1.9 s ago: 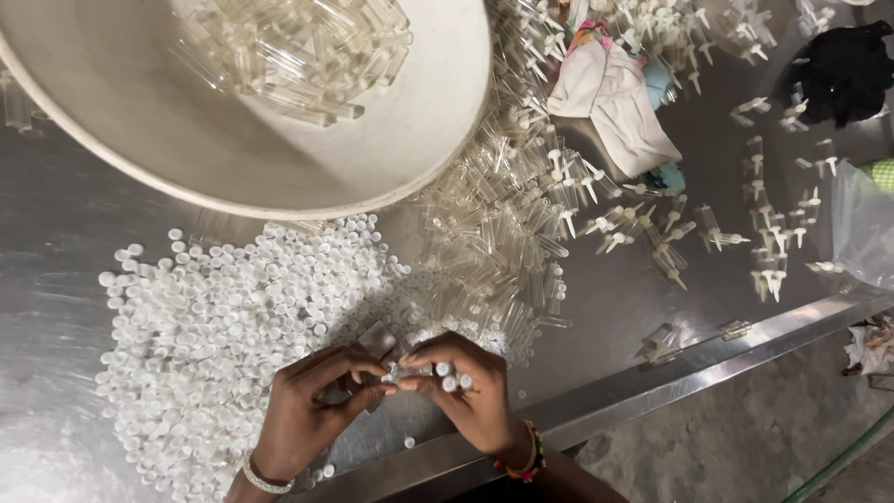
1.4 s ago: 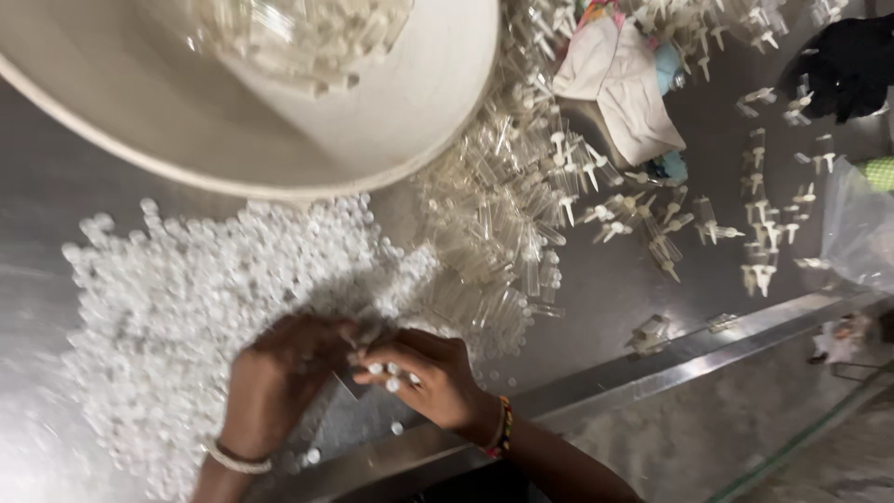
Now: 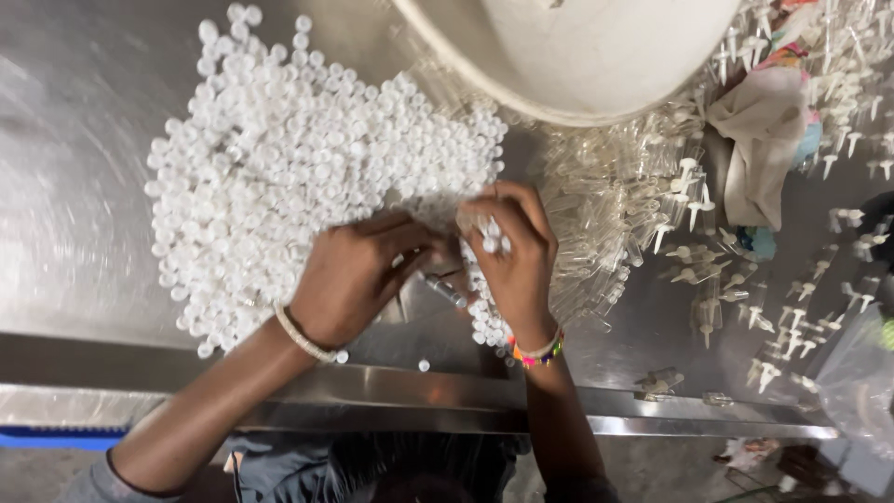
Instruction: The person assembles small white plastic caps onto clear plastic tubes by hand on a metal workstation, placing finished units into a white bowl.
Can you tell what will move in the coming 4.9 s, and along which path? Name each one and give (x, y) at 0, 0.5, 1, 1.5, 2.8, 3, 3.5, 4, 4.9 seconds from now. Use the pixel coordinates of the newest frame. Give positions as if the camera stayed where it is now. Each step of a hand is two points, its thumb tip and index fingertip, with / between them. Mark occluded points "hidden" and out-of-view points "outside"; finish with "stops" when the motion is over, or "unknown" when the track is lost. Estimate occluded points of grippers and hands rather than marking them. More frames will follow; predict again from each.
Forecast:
bunch of clear tubes with white caps: (493, 236) (521, 285) (549, 285) (548, 294) (559, 260) (524, 281) (482, 311) (488, 307) (511, 273)
left hand: (427, 255)/(428, 244) (454, 302)/(471, 274) (468, 301)/(476, 269) (450, 300)/(456, 271) (462, 300)/(467, 273) (458, 300)/(467, 268) (441, 282)/(455, 248) (417, 219)/(422, 212) (464, 301)/(494, 286)
right hand: (465, 230)/(466, 207) (489, 258)/(509, 242) (513, 251)/(529, 230) (504, 268)/(519, 251) (516, 235)/(539, 238) (490, 256)/(510, 211) (449, 285)/(477, 279) (458, 294)/(476, 271) (494, 266)/(514, 240)

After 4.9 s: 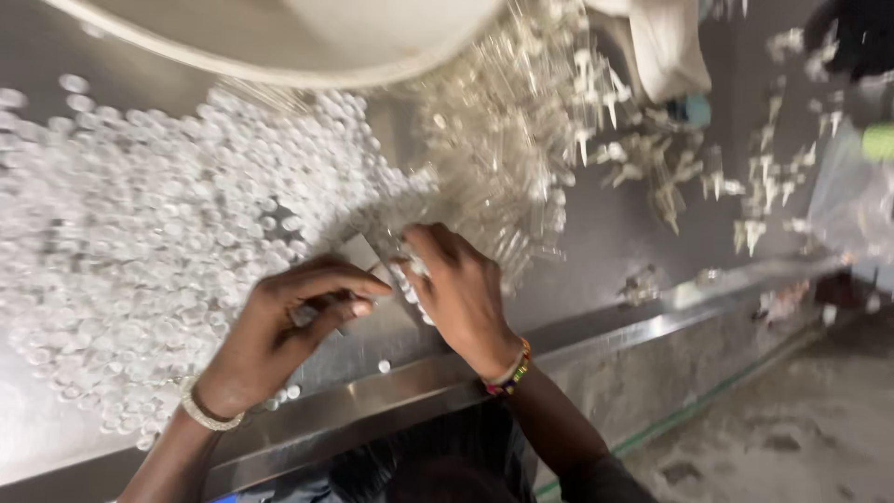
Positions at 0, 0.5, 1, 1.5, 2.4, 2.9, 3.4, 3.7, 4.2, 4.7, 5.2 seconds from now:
bunch of clear tubes with white caps: (419, 267) (440, 328) (392, 318) (429, 207) (395, 340) (446, 225) hidden hidden hidden hidden hidden
bunch of clear tubes with white caps: hidden hidden hidden hidden hidden hidden hidden hidden (404, 293) (361, 305) (393, 311)
left hand: (367, 322)/(392, 297) (365, 316)/(357, 291) (292, 257)/(293, 232) (332, 270)/(330, 264) (343, 304)/(333, 268) (274, 259)/(239, 212) (268, 267)/(273, 243) (315, 277)/(318, 260) (361, 316)/(358, 286) (277, 251)/(266, 224) (318, 277)/(317, 259)
right hand: (402, 264)/(408, 233) (391, 323)/(399, 290) (363, 311)/(363, 298) (404, 206)/(425, 187) (353, 317)/(371, 314) (461, 190)/(399, 167) (272, 137)/(231, 104) (304, 171)/(270, 142) (400, 300)/(405, 278) (361, 311)/(360, 290) (268, 154)/(257, 132)

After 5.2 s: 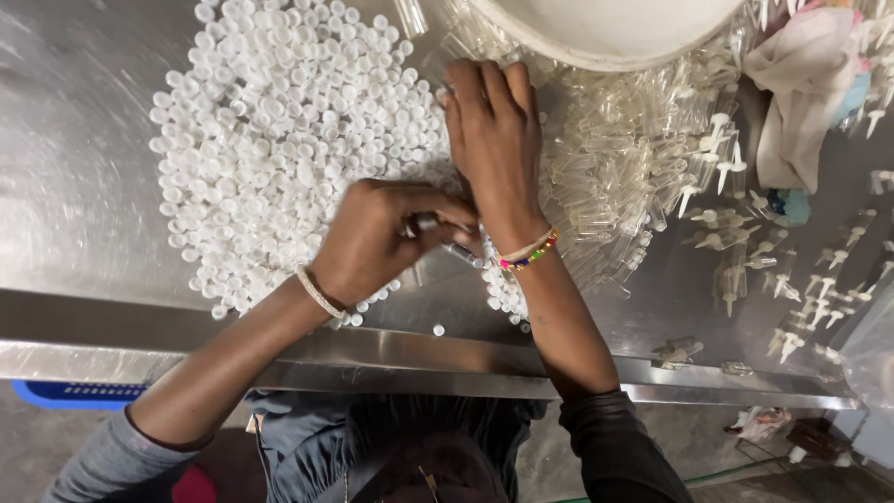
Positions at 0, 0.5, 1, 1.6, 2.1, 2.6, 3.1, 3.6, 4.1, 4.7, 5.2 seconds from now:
bunch of clear tubes with white caps: (506, 282) (548, 301) (480, 278) (517, 285) (550, 291) (458, 279) (535, 192) (520, 126) (507, 162) (519, 228) (529, 286)
left hand: (454, 226)/(460, 210) (461, 272)/(467, 248) (418, 199)/(422, 155) (403, 198)/(410, 186) (461, 257)/(469, 243) (409, 210)/(437, 178) (414, 199)/(423, 188) (463, 246)/(476, 227) (474, 277)/(473, 256) (444, 227)/(451, 208) (422, 199)/(436, 183)
right hand: (449, 101)/(456, 79) (505, 272)/(514, 260) (443, 267)/(459, 246) (461, 104)/(465, 73) (507, 257)/(518, 257) (441, 249)/(465, 261) (509, 144)/(507, 143) (457, 133)/(465, 96) (469, 152)/(487, 139) (448, 260)/(464, 259) (484, 252)/(507, 244)

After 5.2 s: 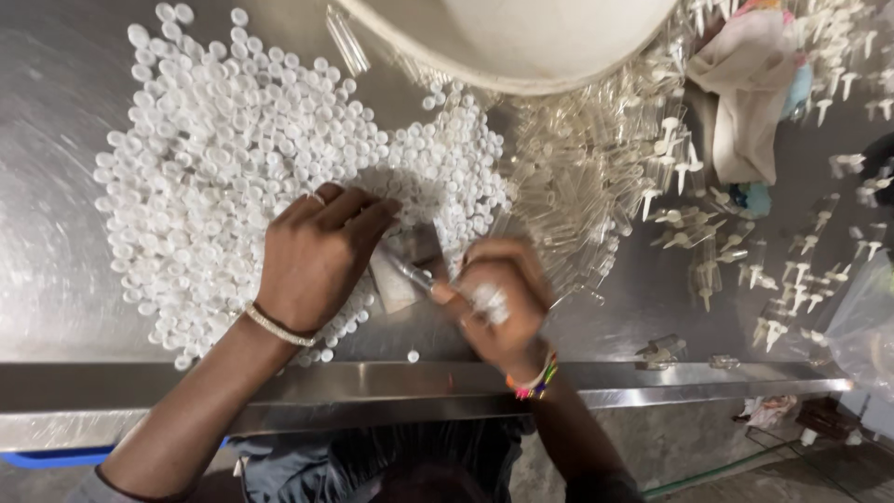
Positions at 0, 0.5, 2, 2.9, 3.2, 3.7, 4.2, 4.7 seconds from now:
bunch of clear tubes with white caps: (487, 300) (471, 162) hidden (464, 315) (446, 304) (428, 187) (484, 244) (511, 319)
left hand: (377, 225)/(390, 208) (385, 217)/(395, 196) (420, 260)/(427, 240) (428, 288)/(422, 263) (395, 225)/(404, 192) (380, 203)/(376, 193) (424, 277)/(441, 265) (427, 283)/(444, 252)
right hand: (440, 271)/(462, 261) (453, 170)/(463, 148) (376, 134)/(373, 114) (441, 305)/(443, 275) (434, 294)/(430, 272) (417, 151)/(420, 126) (460, 240)/(462, 207) (464, 316)/(470, 285)

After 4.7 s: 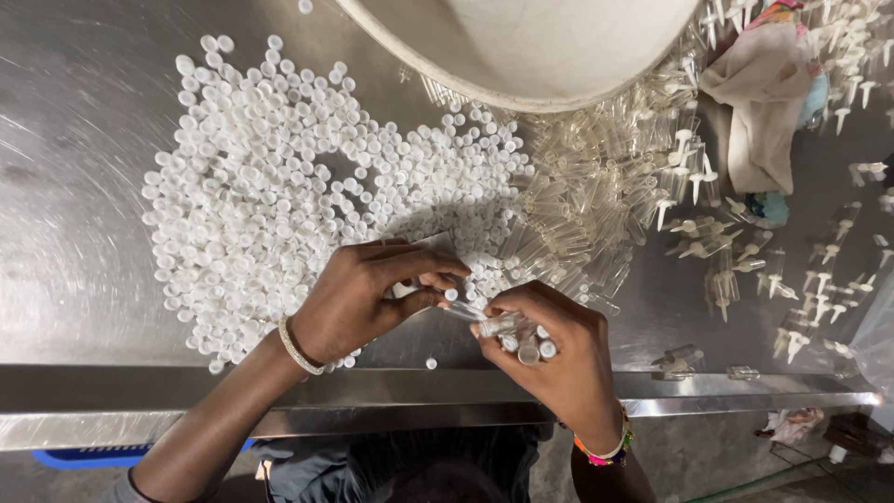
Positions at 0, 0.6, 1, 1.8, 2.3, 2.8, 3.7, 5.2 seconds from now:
bunch of clear tubes with white caps: (528, 342) (497, 337) (459, 334) (440, 178) hidden hidden hidden hidden
bunch of clear tubes with white caps: hidden hidden hidden hidden hidden hidden (468, 317) (488, 329)
left hand: (444, 307)/(461, 277) (434, 292)/(450, 254) (407, 250)/(417, 229) (381, 257)/(391, 243) (399, 263)/(405, 248) (398, 270)/(412, 253) (458, 316)/(454, 293) (446, 302)/(453, 278)
right hand: (482, 338)/(487, 308) (457, 313)/(469, 294) (451, 314)/(461, 307) (421, 149)/(405, 124) (443, 147)/(425, 134) (447, 159)/(420, 139) (473, 326)/(487, 306) (464, 319)/(474, 303)

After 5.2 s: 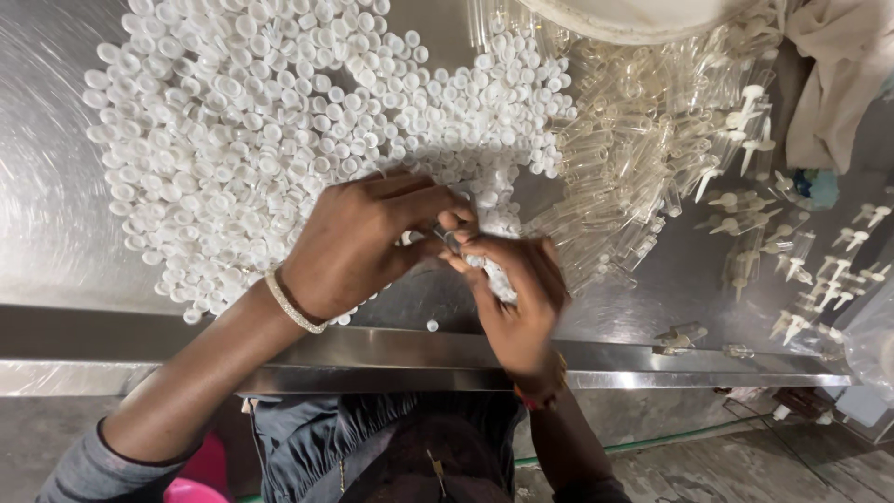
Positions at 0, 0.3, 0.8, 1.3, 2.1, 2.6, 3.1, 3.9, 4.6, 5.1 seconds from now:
bunch of clear tubes with white caps: (496, 278) (482, 272) (626, 141) (526, 303) (475, 278) (537, 301) (481, 110) (485, 202) (489, 269) (510, 47)
left hand: (450, 244)/(462, 217) (432, 214)/(441, 203) (445, 222)/(443, 209) (456, 262)/(461, 231) (408, 182)/(410, 169) (427, 208)/(437, 192) (476, 276)/(494, 256) (417, 197)/(436, 159) (408, 181)/(414, 167) (442, 213)/(463, 191)
right hand: (468, 264)/(483, 248) (447, 254)/(466, 237) (607, 163)/(592, 119) (495, 261)/(515, 242) (439, 258)/(470, 248) (494, 236)/(518, 235) (466, 96)/(475, 54) (465, 242)/(465, 216) (444, 253)/(462, 237) (493, 49)/(511, 25)

